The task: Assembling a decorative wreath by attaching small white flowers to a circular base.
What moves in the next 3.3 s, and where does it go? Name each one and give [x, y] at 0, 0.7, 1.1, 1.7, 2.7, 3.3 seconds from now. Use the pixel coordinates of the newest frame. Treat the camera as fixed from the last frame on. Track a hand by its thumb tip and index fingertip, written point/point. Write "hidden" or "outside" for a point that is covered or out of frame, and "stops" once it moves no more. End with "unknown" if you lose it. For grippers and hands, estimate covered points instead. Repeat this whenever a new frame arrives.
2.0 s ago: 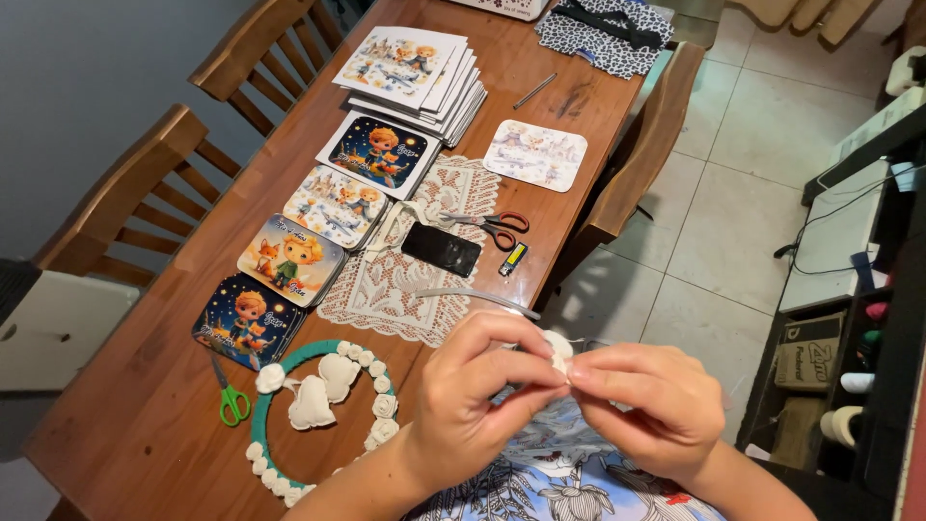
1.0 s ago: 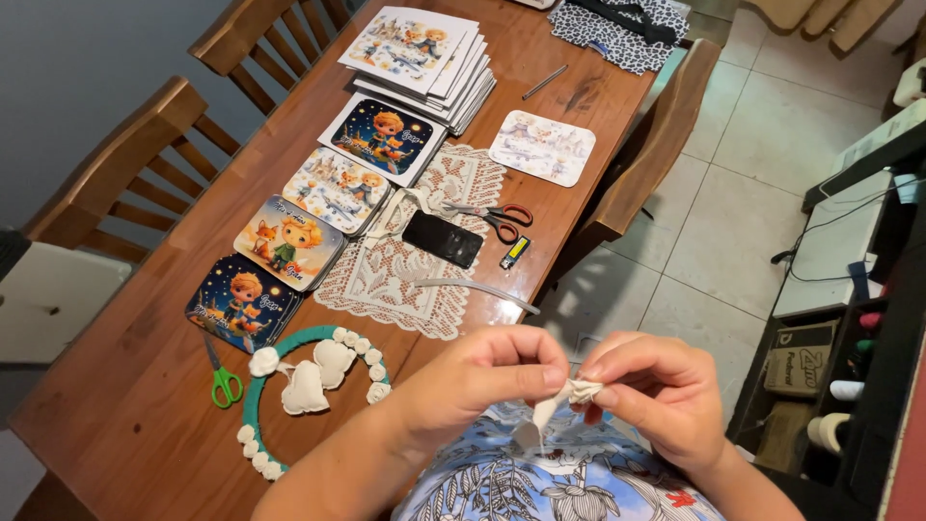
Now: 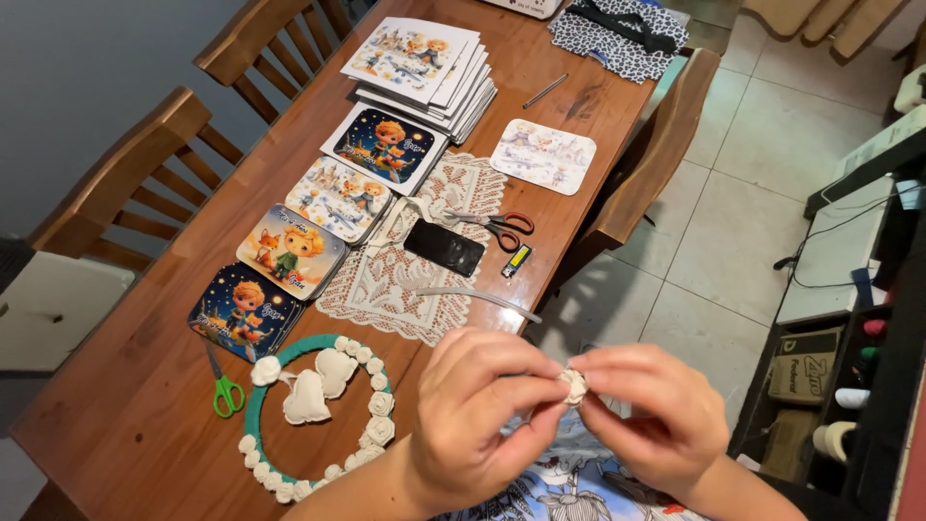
left hand: [562, 391]/[564, 388] [495, 393]/[525, 339] [562, 434]/[561, 327] [549, 383]/[546, 382] [556, 386]/[564, 373] [542, 378]/[556, 368]
right hand: [577, 397]/[585, 379] [599, 413]/[601, 394] [578, 395]/[588, 390] [574, 395]/[586, 388] [583, 392]/[597, 380] [572, 388]/[569, 372]

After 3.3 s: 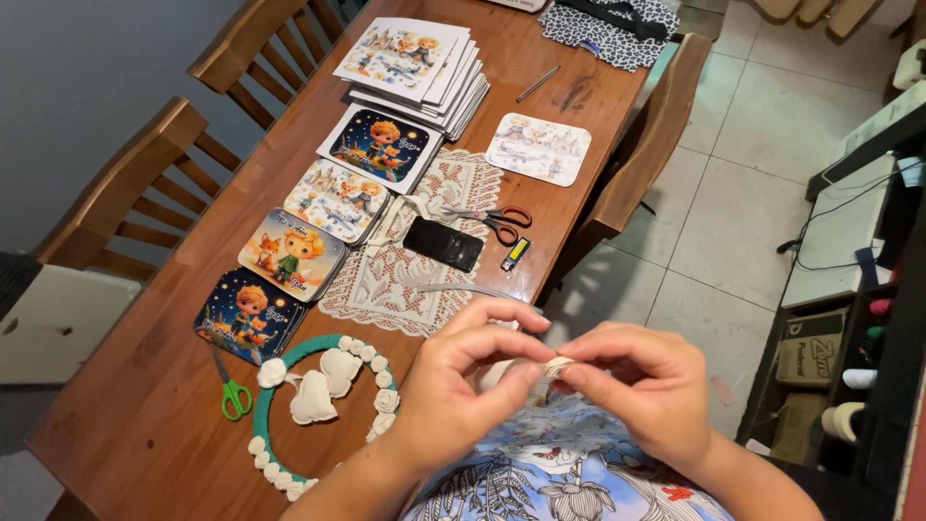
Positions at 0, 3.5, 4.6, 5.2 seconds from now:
white rolled fabric flower: [556, 368] [394, 390] [319, 432] [355, 420]
blue lighter with yellow label: [515, 253] [515, 253] [558, 352] [550, 343]
left hand: [537, 368]/[550, 357] [391, 396]/[400, 383] [337, 423]/[354, 412] [355, 430]/[363, 415]

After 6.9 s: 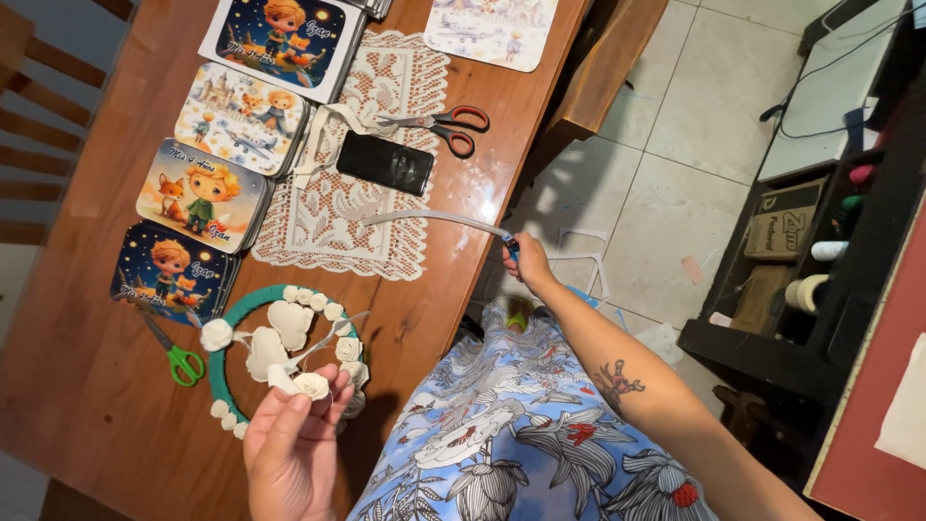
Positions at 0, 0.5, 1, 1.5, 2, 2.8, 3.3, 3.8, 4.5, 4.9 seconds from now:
white rolled fabric flower: [308, 386] [311, 384] [310, 388] [309, 388] [308, 382] [322, 365] [341, 362] [336, 366] [328, 353] [315, 351]
blue lighter with yellow label: [512, 250] [513, 251] [515, 249] [516, 248] [472, 181] [452, 187] stops
long translucent glue stick: [437, 214] [437, 214] [437, 214] [437, 214] [437, 214] [483, 138] [488, 352] [489, 394] [440, 440] [434, 446]
left hand: [305, 398]/[311, 387] [307, 397]/[312, 388] [305, 401]/[312, 388] [304, 400]/[316, 381] [308, 395]/[316, 380] [323, 379]/[320, 377] [348, 381]/[337, 383] [342, 379]/[327, 386] [327, 369]/[322, 372] [321, 367]/[315, 378]
right hand: [517, 234]/[505, 255] [517, 236]/[506, 257] [519, 235]/[507, 255] [521, 234]/[510, 256] [466, 188]/[480, 177] [463, 250]/[465, 246] [377, 380]/[374, 358] [382, 379]/[361, 370] [368, 426]/[353, 416] [366, 428]/[342, 424]

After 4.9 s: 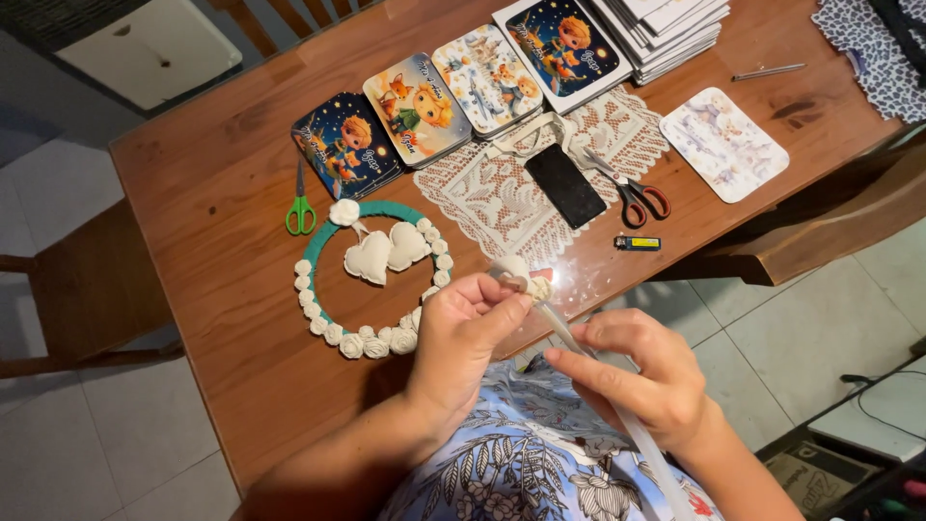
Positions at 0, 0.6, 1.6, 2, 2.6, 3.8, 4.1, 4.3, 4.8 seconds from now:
white rolled fabric flower: [532, 285] [524, 291] [521, 275] [519, 272] [557, 294] [658, 378] [675, 394] stops
long translucent glue stick: [631, 420] [743, 372] [544, 244] stops
left hand: [528, 300]/[514, 304] [522, 306]/[518, 297] [516, 284]/[524, 271] [519, 282]/[513, 275] [541, 336]/[525, 314] [622, 399]/[670, 336] [659, 381]/[678, 372] [666, 373]/[677, 369] [662, 366]/[640, 376]
right hand: [578, 368]/[552, 352] [589, 316]/[582, 322] [541, 306]/[527, 299] [552, 303]/[536, 289] [577, 311]/[576, 303] [673, 385]/[682, 383] [687, 398]/[694, 401] [688, 397]/[695, 399] [700, 396]/[702, 395]

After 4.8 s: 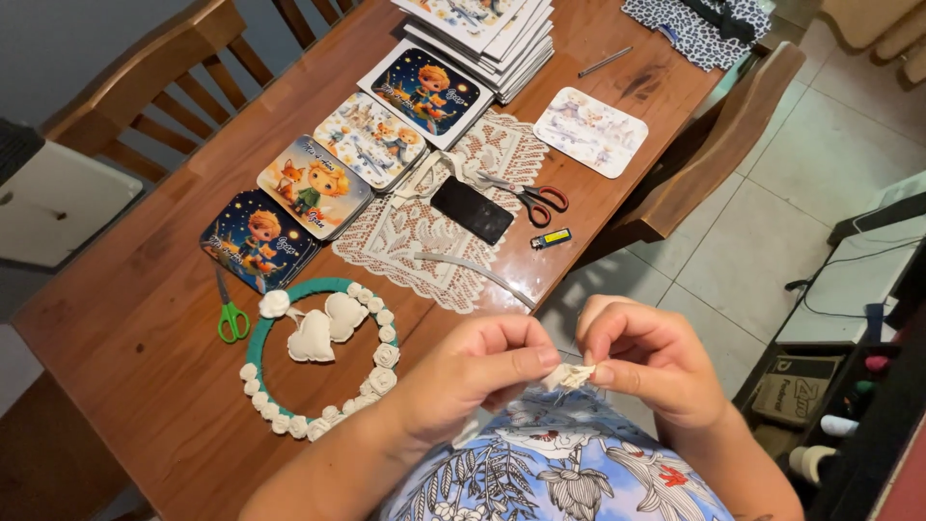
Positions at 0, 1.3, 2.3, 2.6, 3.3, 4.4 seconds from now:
white rolled fabric flower: [573, 376] [572, 356] [567, 361] [565, 365] stops
left hand: [556, 356]/[544, 371] [561, 369]/[566, 363] [538, 367]/[564, 368] [543, 359]/[550, 369] [541, 351]/[528, 361] [552, 375]/[551, 371]
right hand: [593, 371]/[600, 369] [583, 364]/[586, 356] [580, 364]/[579, 361] [580, 368]/[581, 365] [587, 374]/[575, 367] [579, 375]/[570, 365]

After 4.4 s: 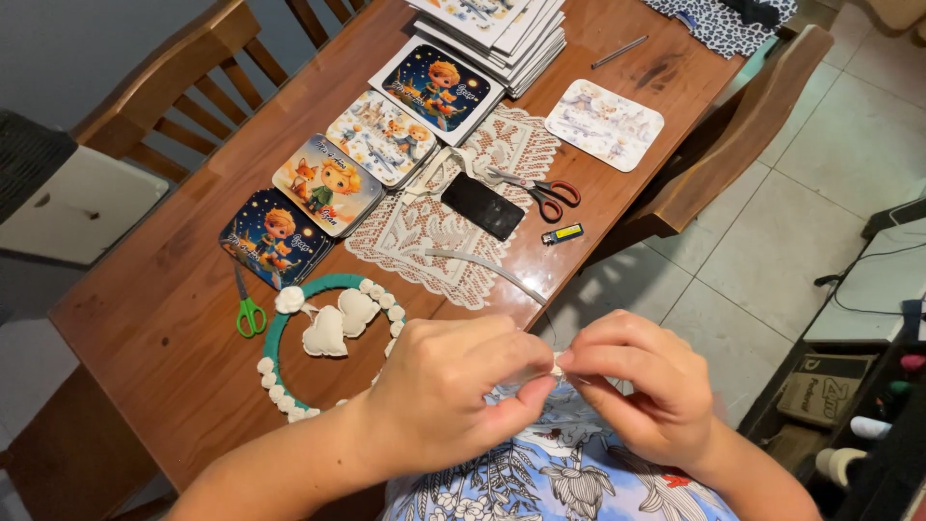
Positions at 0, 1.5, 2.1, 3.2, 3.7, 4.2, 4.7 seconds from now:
white rolled fabric flower: [557, 365] [566, 384] [577, 385] [569, 369] [573, 374] [584, 381] [586, 376]
left hand: [546, 372]/[543, 368] [556, 366]/[540, 379] [561, 373]/[542, 393] [562, 373]/[569, 361] [549, 359]/[543, 368] [571, 375]/[548, 375] [569, 387]/[573, 365]
right hand: [575, 372]/[565, 362] [586, 384]/[583, 379] [594, 382]/[589, 376] [572, 376]/[579, 362] [588, 378]/[593, 367] [592, 380]/[597, 372] [598, 378]/[601, 366]

